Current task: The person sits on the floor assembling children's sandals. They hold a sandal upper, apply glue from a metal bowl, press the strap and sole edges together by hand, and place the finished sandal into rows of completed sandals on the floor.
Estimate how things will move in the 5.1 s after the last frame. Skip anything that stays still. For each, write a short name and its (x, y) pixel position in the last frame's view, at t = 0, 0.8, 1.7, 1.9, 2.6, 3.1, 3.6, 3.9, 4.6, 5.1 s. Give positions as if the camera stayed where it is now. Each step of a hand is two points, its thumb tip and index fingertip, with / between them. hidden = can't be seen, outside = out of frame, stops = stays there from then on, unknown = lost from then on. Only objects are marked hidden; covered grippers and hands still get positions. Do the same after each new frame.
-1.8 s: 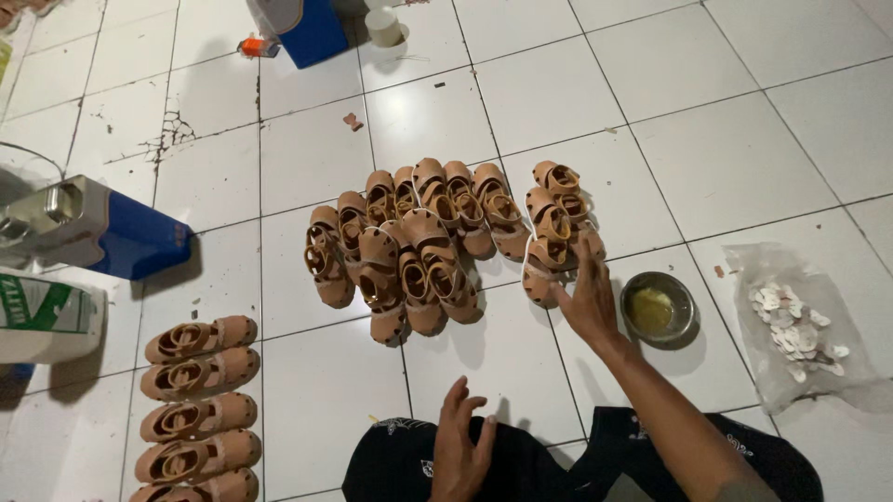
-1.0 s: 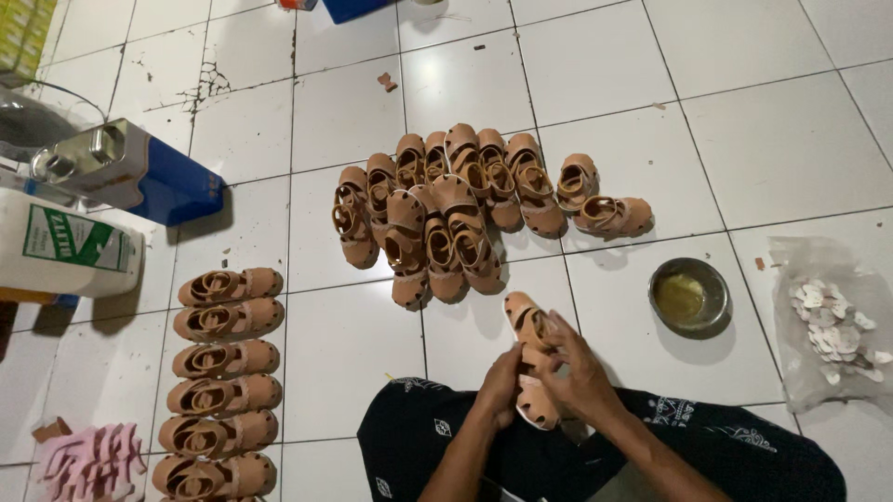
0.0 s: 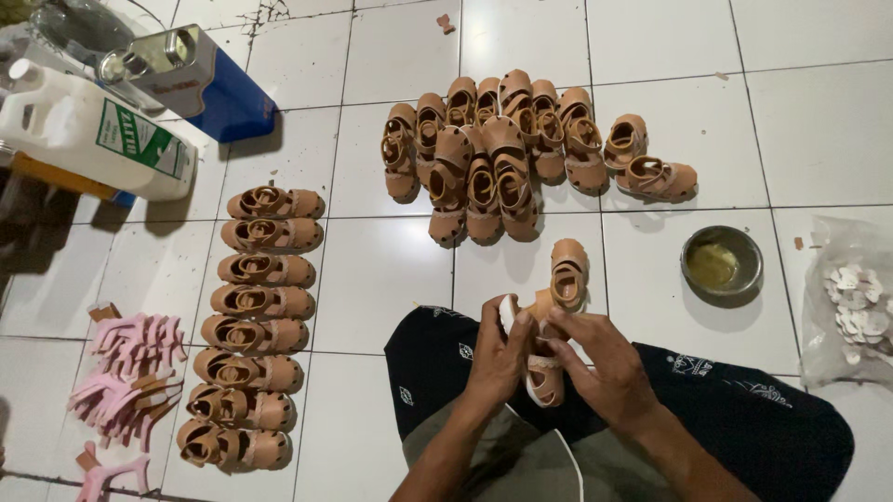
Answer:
left hand: (526, 313)/(517, 299) (531, 300)/(538, 304) (554, 327)/(536, 303) (577, 348)/(539, 298) (500, 312)/(538, 297) (492, 310)/(533, 307) (509, 322)/(528, 309) (510, 311)/(532, 292) (499, 321)/(526, 290) (506, 333)/(530, 300)
right hand: (554, 347)/(557, 307) (581, 383)/(603, 321) (588, 369)/(608, 322) (588, 369)/(606, 322) (578, 357)/(620, 292) (586, 332)/(610, 285) (677, 259)/(707, 246) (682, 265)/(706, 268) (674, 392)/(565, 334) (655, 408)/(561, 350)

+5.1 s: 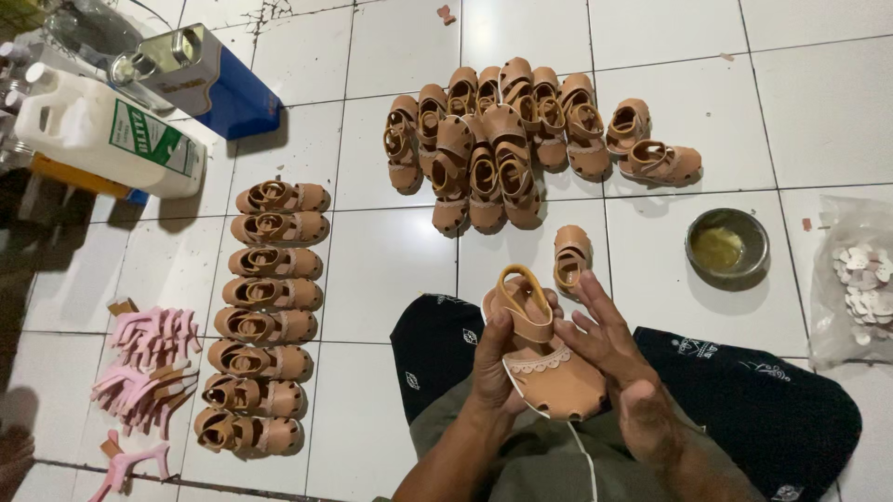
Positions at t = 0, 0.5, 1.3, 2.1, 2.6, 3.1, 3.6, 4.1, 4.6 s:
tan children's sandal: (541, 349) (544, 346) (501, 306) (514, 261) stops
tan children's sandal: (572, 259) (572, 259) (570, 257) (577, 303) (565, 326) (567, 327) (574, 325) (579, 329) (572, 322)
left hand: (503, 314)/(527, 283) (520, 310)/(530, 287) (460, 277)/(492, 275) (570, 275)/(565, 257) (566, 291)/(556, 287) (557, 275)/(568, 272) (580, 301)/(567, 281) (589, 311)/(573, 286) (579, 302)/(565, 275)
right hand: (644, 380)/(557, 329) (578, 426)/(565, 337) (561, 282)/(557, 241) (617, 278)/(637, 234) (596, 341)/(593, 319) (615, 358)/(630, 301) (621, 344)/(645, 295) (616, 338)/(638, 298) (597, 326)/(635, 279)

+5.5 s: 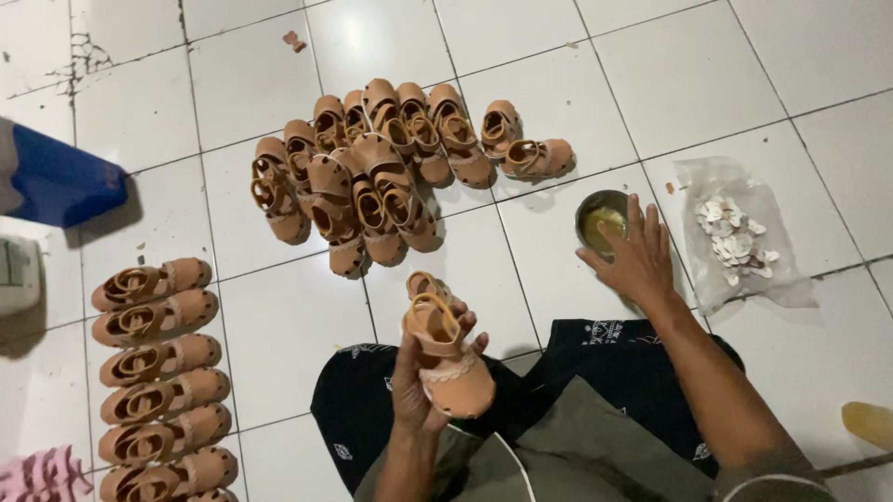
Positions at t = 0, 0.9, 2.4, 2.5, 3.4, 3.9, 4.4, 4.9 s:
tan children's sandal: (424, 287) (424, 287) (424, 287) (424, 287) (424, 287) (424, 287) (430, 293) (434, 315)
tan children's sandal: (446, 356) (448, 353) (444, 396) (441, 395) (452, 389) (497, 343) (546, 317) (590, 316)
left hand: (404, 332)/(441, 303) (382, 327)/(437, 297) (400, 379)/(408, 338) (400, 375)/(414, 334) (421, 354)/(439, 333) (461, 323)/(455, 302) (455, 299)/(413, 299) (442, 356)/(410, 342)
right hand: (565, 244)/(588, 209) (509, 349)/(526, 286) (531, 450)/(462, 379) (504, 470)/(462, 379) (514, 447)/(482, 369) (515, 378)/(539, 306) (564, 340)/(591, 287) (616, 341)/(624, 270)

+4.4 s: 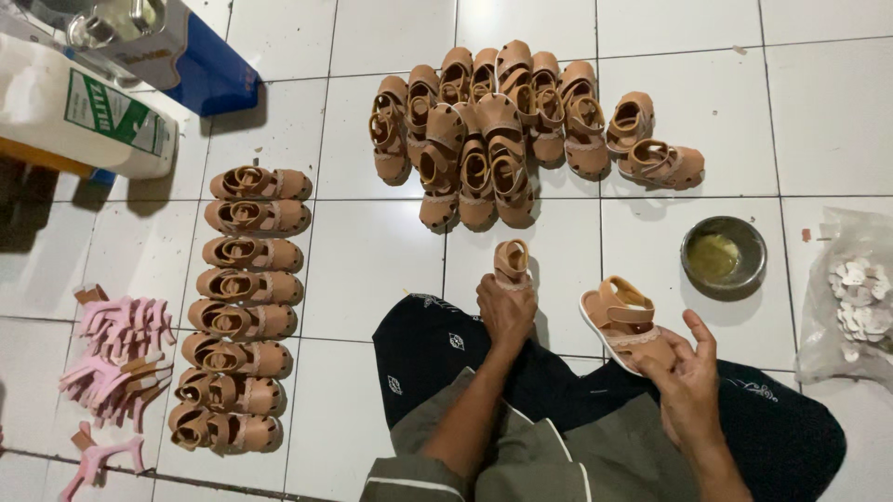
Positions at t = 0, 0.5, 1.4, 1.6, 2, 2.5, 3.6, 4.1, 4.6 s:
tan children's sandal: (512, 268) (527, 291) (523, 346) (522, 345) (585, 449) (500, 348) outside outside (141, 489)
tan children's sandal: (628, 326) (687, 344) (637, 399) (637, 398) (653, 381) (613, 382) outside outside outside
left hand: (536, 281)/(494, 269) (516, 329)/(498, 306) (472, 324)/(490, 295) (480, 316)/(496, 294) (597, 473)/(544, 356) (473, 335)/(484, 288) (180, 479)/(203, 472) (159, 470)/(167, 463) (166, 466)/(178, 458)
right hand: (642, 354)/(687, 311) (706, 373)/(739, 304) (649, 407)/(691, 315) (660, 408)/(689, 322) (688, 381)/(659, 296) (645, 399)/(675, 313) unknown

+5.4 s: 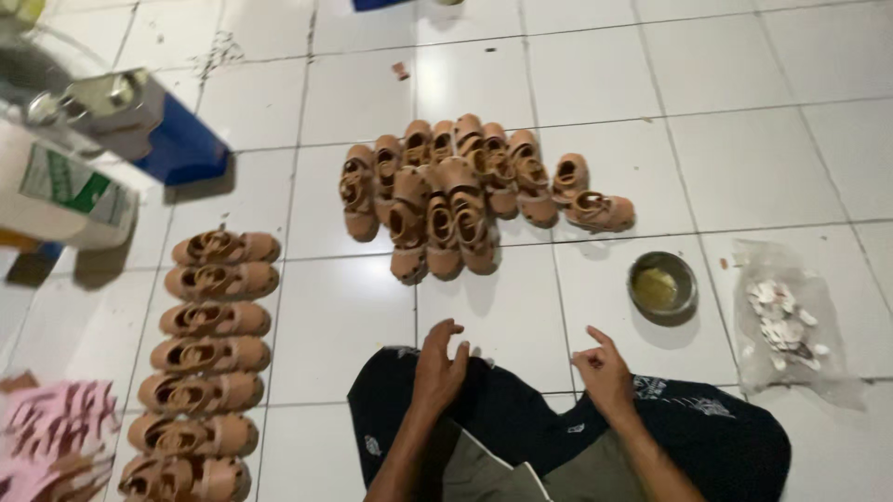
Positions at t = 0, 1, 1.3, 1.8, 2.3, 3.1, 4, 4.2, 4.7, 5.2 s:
tan children's sandal: (600, 211) (600, 211) (547, 266) (531, 379) (534, 383) (502, 363) (531, 384) (534, 385) (523, 388) (485, 390)
tan children's sandal: (568, 179) (568, 179) (551, 229) (520, 299) stops
left hand: (466, 340)/(460, 324) (514, 362)/(501, 306) (522, 336)/(505, 295) (519, 337)/(515, 311) (519, 358)/(513, 331) (487, 318)/(492, 312) (540, 365)/(525, 331) (544, 375)/(531, 336) (519, 354)/(524, 325) (491, 335)/(511, 336)
right hand: (563, 340)/(583, 305) (584, 197)/(554, 149) (545, 266)/(542, 221) (544, 327)/(567, 265) (564, 395)/(589, 315) (562, 423)/(569, 397) (576, 406)/(594, 336) (575, 404)/(590, 337) (556, 380)/(593, 313) (638, 286)/(663, 268)

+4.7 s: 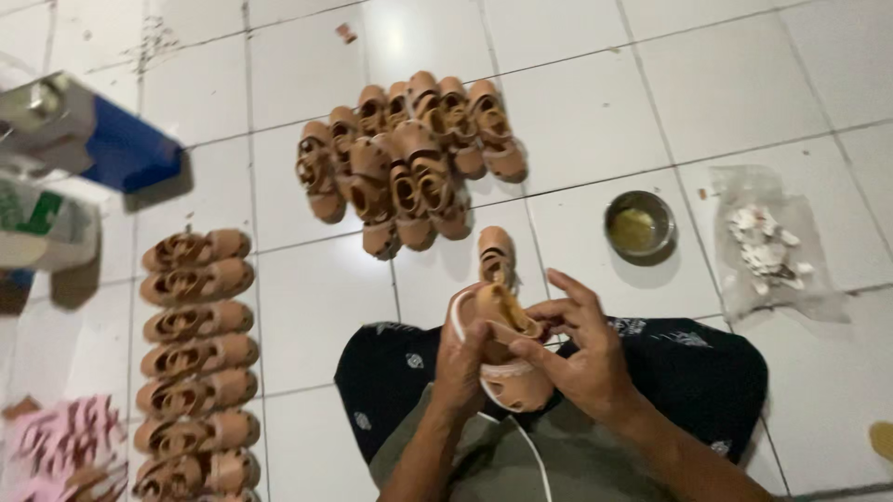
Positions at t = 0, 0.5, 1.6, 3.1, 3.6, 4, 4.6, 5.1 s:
tan children's sandal: (502, 349) (491, 340) (491, 354) (493, 414) (483, 380) (478, 385) (470, 368) (393, 299)
left hand: (477, 321)/(486, 289) (459, 303)/(483, 300) (434, 319)/(482, 296) (435, 371)/(477, 337) (435, 351)/(460, 318) (445, 344)/(465, 320) (425, 338)/(450, 312) (376, 300)/(386, 298)
right hand: (518, 342)/(550, 270) (607, 232)/(634, 209) (528, 395)/(530, 310) (584, 462)/(509, 383) (542, 444)/(497, 365) (529, 449)/(503, 361) (522, 397)/(518, 314) (479, 327)/(501, 268)

